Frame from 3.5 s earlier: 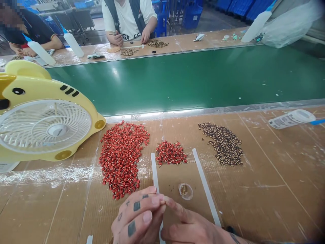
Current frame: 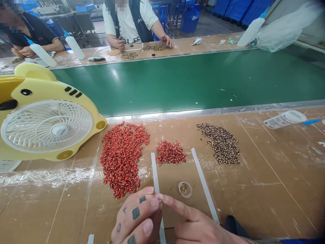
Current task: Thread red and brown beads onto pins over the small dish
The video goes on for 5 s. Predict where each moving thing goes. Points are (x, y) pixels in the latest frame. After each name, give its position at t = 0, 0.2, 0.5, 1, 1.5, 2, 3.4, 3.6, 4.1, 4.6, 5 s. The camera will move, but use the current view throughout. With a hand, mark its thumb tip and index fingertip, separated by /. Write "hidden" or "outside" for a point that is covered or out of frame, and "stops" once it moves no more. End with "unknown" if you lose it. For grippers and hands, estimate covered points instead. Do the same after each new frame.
small red and brown bead piece: hidden hidden (162, 205) (167, 207) (176, 205) (172, 209) (169, 194) (170, 194) (174, 189) (174, 190) (177, 199)
left hand: (153, 217)/(154, 227) (153, 203)/(136, 208) (158, 208)/(135, 202) (163, 208)/(146, 223) (172, 214)/(160, 222) (167, 214)/(148, 206) (166, 198)/(153, 174) (168, 197)/(156, 175) (172, 195)/(164, 179) (168, 197)/(160, 186) (170, 202)/(166, 206)

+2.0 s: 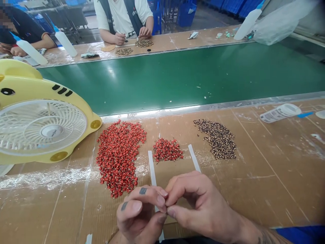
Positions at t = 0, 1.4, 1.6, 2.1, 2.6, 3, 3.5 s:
small red and brown bead piece: (167, 208) (164, 193) (166, 193) (170, 187) (169, 189) (172, 198) (173, 204)
left hand: (162, 214)/(140, 208) (161, 197)/(148, 173) (163, 195)/(151, 174) (168, 193)/(159, 178) (164, 195)/(154, 186) (166, 200)/(160, 206) (168, 206)/(158, 219)
right hand: (170, 209)/(166, 213) (167, 192)/(162, 195) (169, 192)/(163, 196) (176, 186)/(175, 193) (175, 186)/(171, 197) (175, 192)/(174, 203) (174, 201)/(171, 206)

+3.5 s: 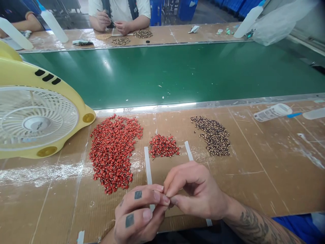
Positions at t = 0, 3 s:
left hand: (164, 203)/(154, 218) (164, 208)/(160, 225)
right hand: (170, 198)/(168, 204) (174, 205)/(173, 210)

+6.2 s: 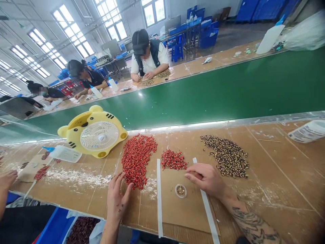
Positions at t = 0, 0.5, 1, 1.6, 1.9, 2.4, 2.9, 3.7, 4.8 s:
left hand: (132, 182)/(127, 173) (146, 173)/(139, 158) (145, 167)/(142, 157) (122, 179)/(125, 176) (123, 178)/(124, 180) (159, 186)/(161, 186) (169, 190)/(169, 185) (172, 194)/(175, 193) (172, 193)/(176, 193)
right hand: (186, 174)/(187, 174) (186, 169)/(187, 172) (186, 168)/(187, 173) (188, 166)/(188, 170) (188, 173)/(187, 176) (179, 189)/(180, 190) (181, 188)/(183, 189) (181, 188)/(185, 193) (179, 183)/(189, 194)

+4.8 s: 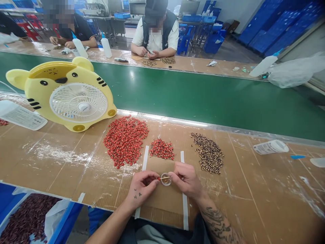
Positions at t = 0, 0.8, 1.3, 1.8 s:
red bead: (159, 179) (159, 179) (158, 180) (163, 191)
left hand: (158, 180)/(161, 180) (159, 180)/(161, 179) (159, 181)/(160, 179) (163, 193)/(165, 191)
right hand: (169, 172)/(176, 183) (200, 148)/(196, 147) (194, 146)/(193, 150) (173, 191)/(170, 191)

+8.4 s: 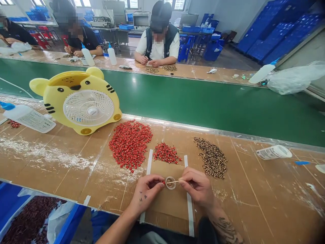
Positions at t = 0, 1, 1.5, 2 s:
right hand: (181, 181)/(180, 186) (183, 171)/(186, 178) (202, 154)/(199, 156) (201, 154)/(197, 156)

